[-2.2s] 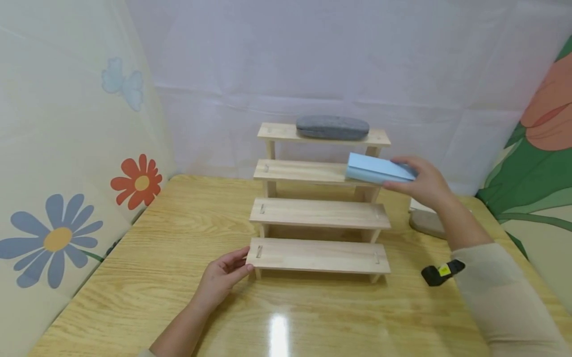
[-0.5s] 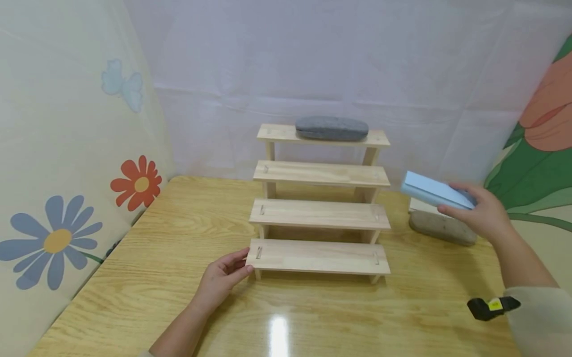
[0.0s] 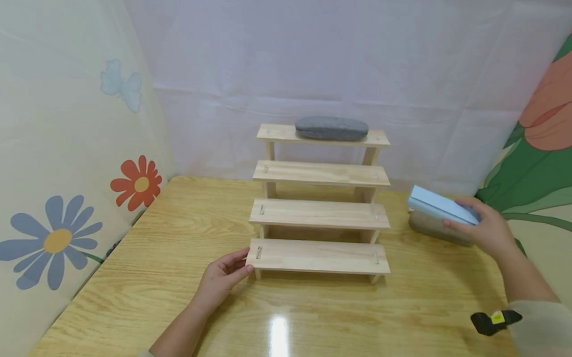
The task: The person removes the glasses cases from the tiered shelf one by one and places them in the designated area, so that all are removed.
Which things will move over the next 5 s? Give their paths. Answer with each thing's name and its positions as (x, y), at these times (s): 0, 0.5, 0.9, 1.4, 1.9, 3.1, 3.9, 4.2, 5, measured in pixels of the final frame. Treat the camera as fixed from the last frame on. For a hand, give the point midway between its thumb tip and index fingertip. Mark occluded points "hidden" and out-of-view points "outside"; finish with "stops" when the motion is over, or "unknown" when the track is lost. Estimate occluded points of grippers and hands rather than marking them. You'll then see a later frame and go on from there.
light blue glasses case: (444, 208) (444, 222) (442, 231) (440, 241) (439, 245) (443, 246) (446, 241) stops
right hand: (428, 208) (428, 223) (426, 232) (424, 242) (424, 247) (434, 249) (439, 242) stops

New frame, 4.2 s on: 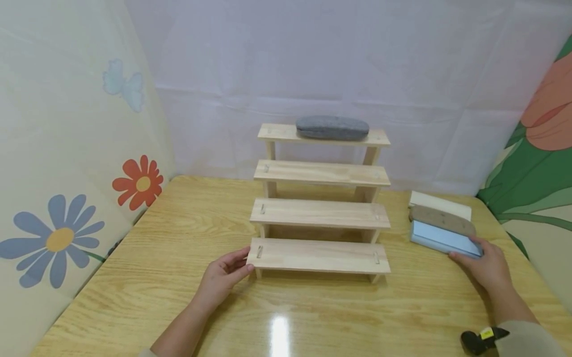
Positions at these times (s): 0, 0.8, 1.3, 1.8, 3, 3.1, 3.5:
right hand: (440, 240) (440, 239) (436, 227) (425, 206) (395, 153) (392, 150) (382, 140)

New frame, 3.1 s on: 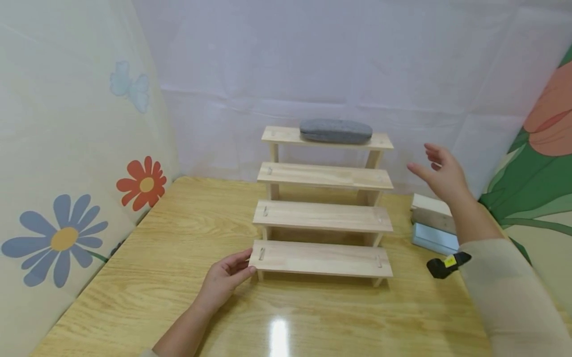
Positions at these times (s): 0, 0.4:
right hand: (395, 153) (385, 144)

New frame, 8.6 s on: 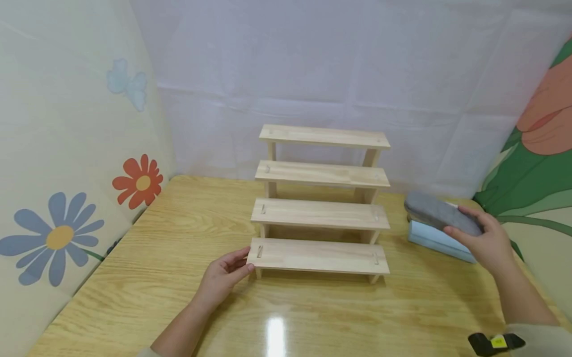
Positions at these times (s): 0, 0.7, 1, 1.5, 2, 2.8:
gray oval glasses case: (442, 215) (446, 237) (446, 243) (443, 253) (443, 257) (441, 258)
right hand: (431, 215) (434, 236) (434, 243) (431, 252) (429, 257) (429, 257)

